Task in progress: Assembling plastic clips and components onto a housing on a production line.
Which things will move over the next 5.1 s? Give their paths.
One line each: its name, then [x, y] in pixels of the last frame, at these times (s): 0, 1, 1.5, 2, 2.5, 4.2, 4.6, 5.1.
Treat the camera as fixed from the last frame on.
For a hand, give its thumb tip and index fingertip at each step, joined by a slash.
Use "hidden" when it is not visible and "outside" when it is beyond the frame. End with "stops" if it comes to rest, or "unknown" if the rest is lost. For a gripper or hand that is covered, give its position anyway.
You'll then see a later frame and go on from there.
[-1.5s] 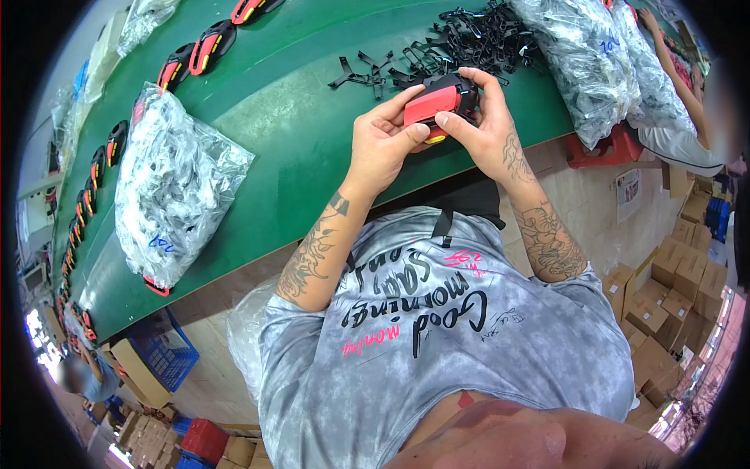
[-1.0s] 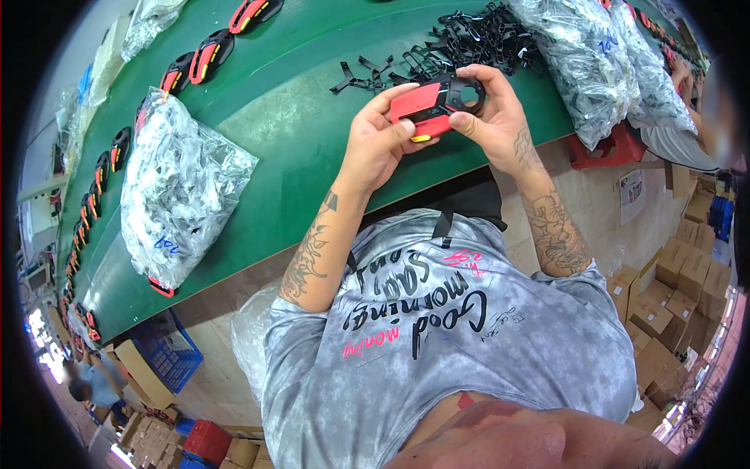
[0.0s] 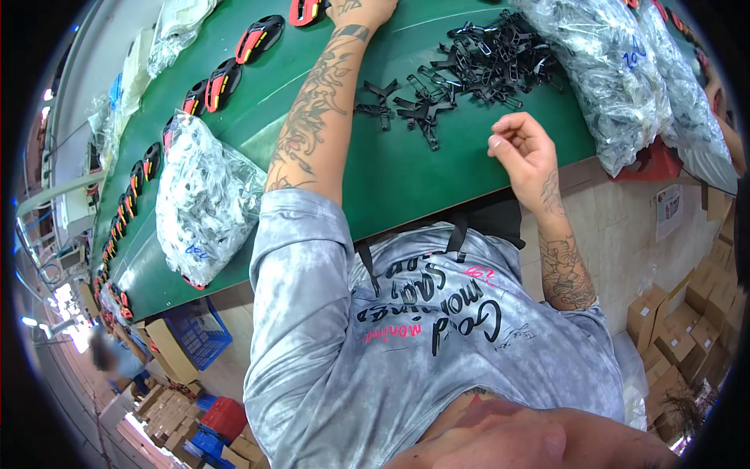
red and black mouse housing: [404, 47] [424, 132] [420, 124] [423, 131] [423, 135] [280, 41] stops
red and black mouse housing: hidden hidden hidden outside outside [352, 148] [398, 108] [395, 116]
black plastic clip: hidden [452, 63] [432, 118] [433, 122] [429, 122] hidden hidden hidden
left hand: outside [408, 159]/[407, 113] [413, 150]/[407, 104] [407, 154]/[401, 113] [424, 169]/[408, 113] [343, 156]/[347, 113] [387, 129]/[380, 81] [384, 137]/[383, 89]
right hand: [492, 137]/[494, 129] [432, 82]/[439, 52] [433, 132]/[449, 103] [409, 150]/[443, 92] [426, 133]/[435, 95] [365, 62]/[366, 57] [465, 119]/[457, 93] [418, 106]/[423, 85]

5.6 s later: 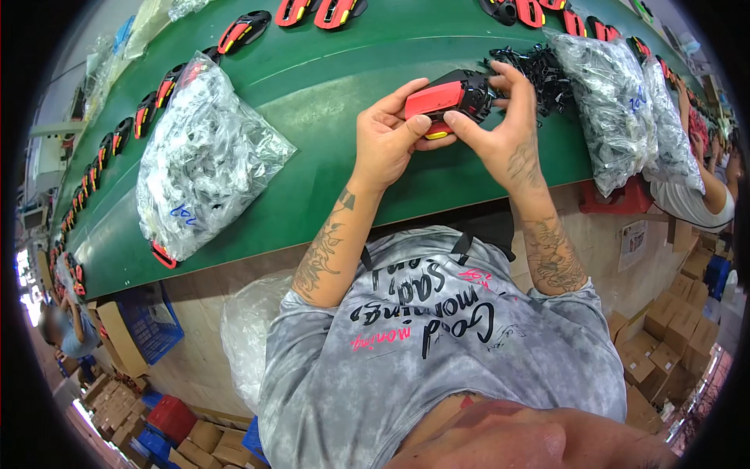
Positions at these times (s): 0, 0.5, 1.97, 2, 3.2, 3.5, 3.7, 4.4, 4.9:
red and black mouse housing: [448, 101] [441, 105] outside stops
red and black mouse housing: [498, 8] [498, 8] outside outside outside [365, 2] [383, 113] [429, 114] [398, 119]
left hand: [430, 115]/[428, 83] [421, 112]/[424, 84] [467, 9]/outside [466, 10]/outside [423, 10]/outside [390, 16]/outside [416, 141]/[399, 57] [419, 132]/[415, 99] [383, 116]/[391, 97]
right hand: [453, 116]/[493, 73] [440, 117]/[466, 80] [510, 153]/[512, 151] [510, 152]/[512, 152] [511, 151]/[513, 151] [512, 154]/[513, 154] [512, 155]/[516, 148] [486, 101]/[487, 84] [473, 105]/[467, 90]

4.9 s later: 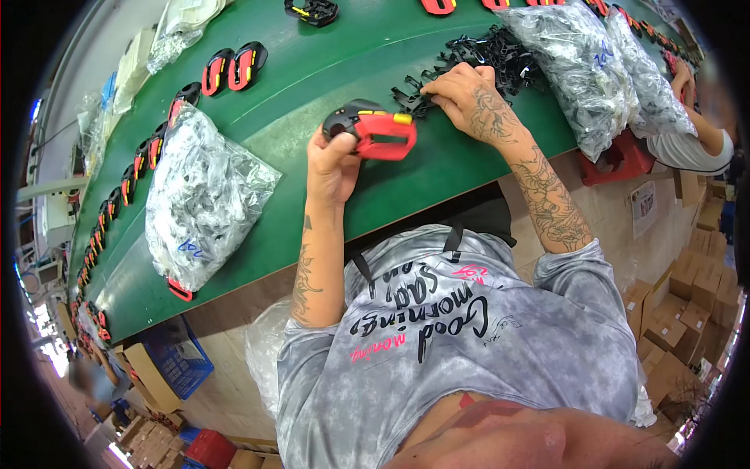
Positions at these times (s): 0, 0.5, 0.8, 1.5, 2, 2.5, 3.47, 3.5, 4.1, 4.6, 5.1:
red and black mouse housing: [312, 9] [312, 9] [312, 9] [312, 9] [312, 9] [312, 9] [257, 33] [251, 36] [264, 66] stops
red and black mouse housing: [369, 130] [430, 159] [402, 104] [421, 113] [424, 108] [416, 104] [315, 26] stops
red and black mouse housing: [438, 5] [438, 5] [438, 5] [438, 5] [438, 5] [438, 5] [438, 5] [438, 5] [438, 5] [373, 5] [421, 100]
black plastic clip: [420, 98] [450, 116] [462, 111] [436, 106] [437, 102] [419, 102] hidden hidden hidden hidden hidden
black plastic clip: hidden hidden hidden hidden hidden hidden hidden hidden [403, 108] [496, 137] [480, 104]
left hand: [348, 131]/[355, 112] [424, 180]/[429, 110] [402, 127]/[401, 96] [402, 128]/[401, 94] [401, 124]/[398, 97] [402, 133]/[390, 91] [277, 41]/[253, 43] [264, 41]/[242, 45] [363, 101]/[336, 75] [403, 12]/[358, 8] [421, 117]/[405, 69]
right hand: [438, 101]/[429, 88] [458, 124]/[452, 117] [471, 110]/[466, 113] [441, 102]/[447, 105] [418, 119]/[440, 74] [419, 116]/[429, 72] [547, 118]/[543, 113] [542, 119]/[539, 114] [403, 98]/[409, 88] [502, 124]/[502, 118] [489, 116]/[480, 104]

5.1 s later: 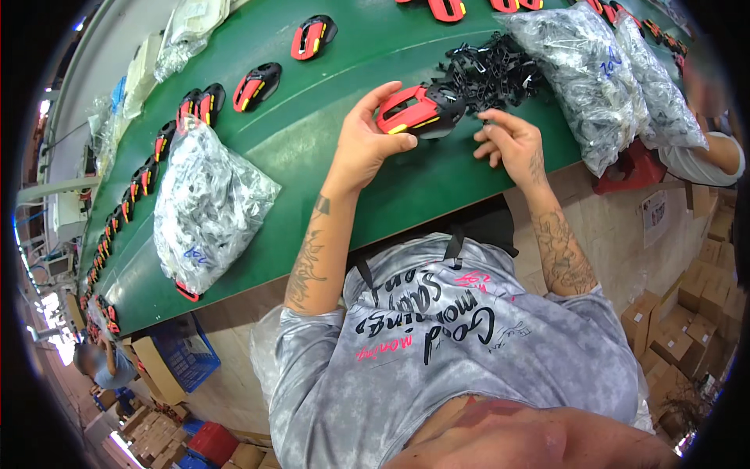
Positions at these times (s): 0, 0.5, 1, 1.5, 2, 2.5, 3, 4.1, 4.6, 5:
red and black mouse housing: [420, 111] [436, 128] [397, 120] [411, 126] [417, 124] [426, 123] [423, 129] [258, 58] stops
red and black mouse housing: outside outside outside outside outside outside outside outside [416, 167] [427, 132]
black plastic clip: [478, 116] [471, 122] [423, 110] [435, 119] [420, 120] [415, 119] hidden hidden hidden hidden
black plastic clip: hidden hidden hidden hidden hidden hidden hidden hidden [434, 100] [447, 65]
left hand: [413, 134]/[398, 83] [437, 152]/[427, 105] [396, 131]/[392, 91] [416, 147]/[412, 100] [399, 135]/[397, 104] [389, 135]/[394, 105] [417, 150]/[405, 100] outside [406, 166]/[405, 138] [410, 141]/[418, 112]
right hand: [487, 129]/[478, 116] [469, 130]/[483, 126] [435, 122]/[440, 120] [445, 124]/[451, 122] [431, 127]/[452, 93] [421, 137]/[429, 94] [419, 119]/[435, 94] [504, 121]/[508, 121] [432, 107]/[434, 89] [453, 86]/[456, 78]

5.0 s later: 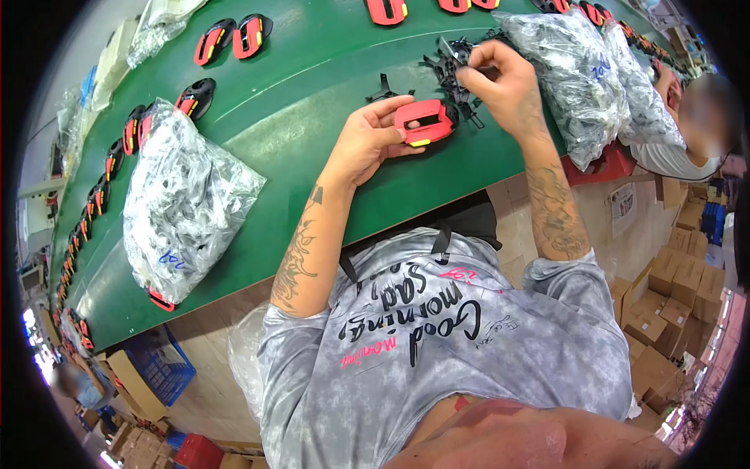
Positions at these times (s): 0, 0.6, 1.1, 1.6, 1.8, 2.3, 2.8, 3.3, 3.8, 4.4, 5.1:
red and black mouse housing: [425, 122] [429, 119] [407, 111] [397, 112] [394, 116] [277, 78] [231, 58] stops
red and black mouse housing: [387, 9] [387, 9] [387, 9] [387, 9] [387, 9] [387, 9] [347, 11] [342, 110] [401, 136] [430, 104] [420, 105]
black plastic clip: [452, 56] [442, 117] [425, 106] [413, 107] hidden hidden hidden hidden hidden hidden hidden
black plastic clip: hidden hidden hidden hidden hidden hidden hidden hidden [385, 84] [436, 102] [437, 98]
left hand: [408, 130]/[415, 102] [419, 134]/[415, 101] [401, 125]/[393, 95] [391, 123]/[389, 93] [399, 130]/[392, 97] [328, 88]/[290, 71] [364, 16]/[319, 28] [334, 139]/[319, 83] [394, 141]/[382, 106] [420, 126]/[413, 86] [412, 113]/[405, 87]
right hand: [458, 78]/[459, 70] [443, 115]/[446, 120] [411, 121]/[443, 76] [425, 110]/[437, 77] [425, 111]/[433, 91] [453, 114]/[472, 79] [492, 124]/[496, 121] [465, 131]/[464, 120] [392, 91]/[386, 77] [445, 105]/[456, 81] [436, 110]/[448, 79]

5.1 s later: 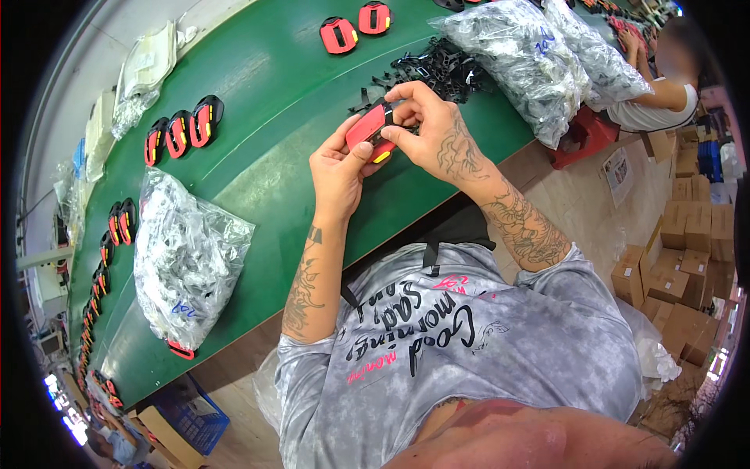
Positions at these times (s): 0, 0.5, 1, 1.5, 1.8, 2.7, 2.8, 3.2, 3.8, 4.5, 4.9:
red and black mouse housing: [373, 131] [372, 134] [350, 125] [321, 133] [249, 95] [206, 98] stops
small clear plastic bag: hidden hidden hidden hidden hidden [147, 234] [138, 213] [359, 144] [362, 134] [349, 142] [352, 134]
left hand: [369, 140]/[361, 117] [377, 137]/[369, 111] [359, 133]/[346, 102] [349, 142]/[315, 114] [265, 96]/[245, 108] [161, 253]/[160, 254] [162, 234]/[159, 231] [348, 176]/[348, 164] [339, 157]/[334, 141] [340, 146]/[340, 130] [337, 145]/[341, 137]
right hand: [387, 133]/[391, 100] [383, 123]/[389, 88] [370, 88]/[363, 70] [393, 85]/[390, 65] [424, 132]/[424, 131] [431, 124]/[428, 124] [423, 118]/[420, 111] [371, 144]/[376, 150] [389, 104]/[404, 113] [355, 122]/[362, 104] [374, 114]/[377, 106]

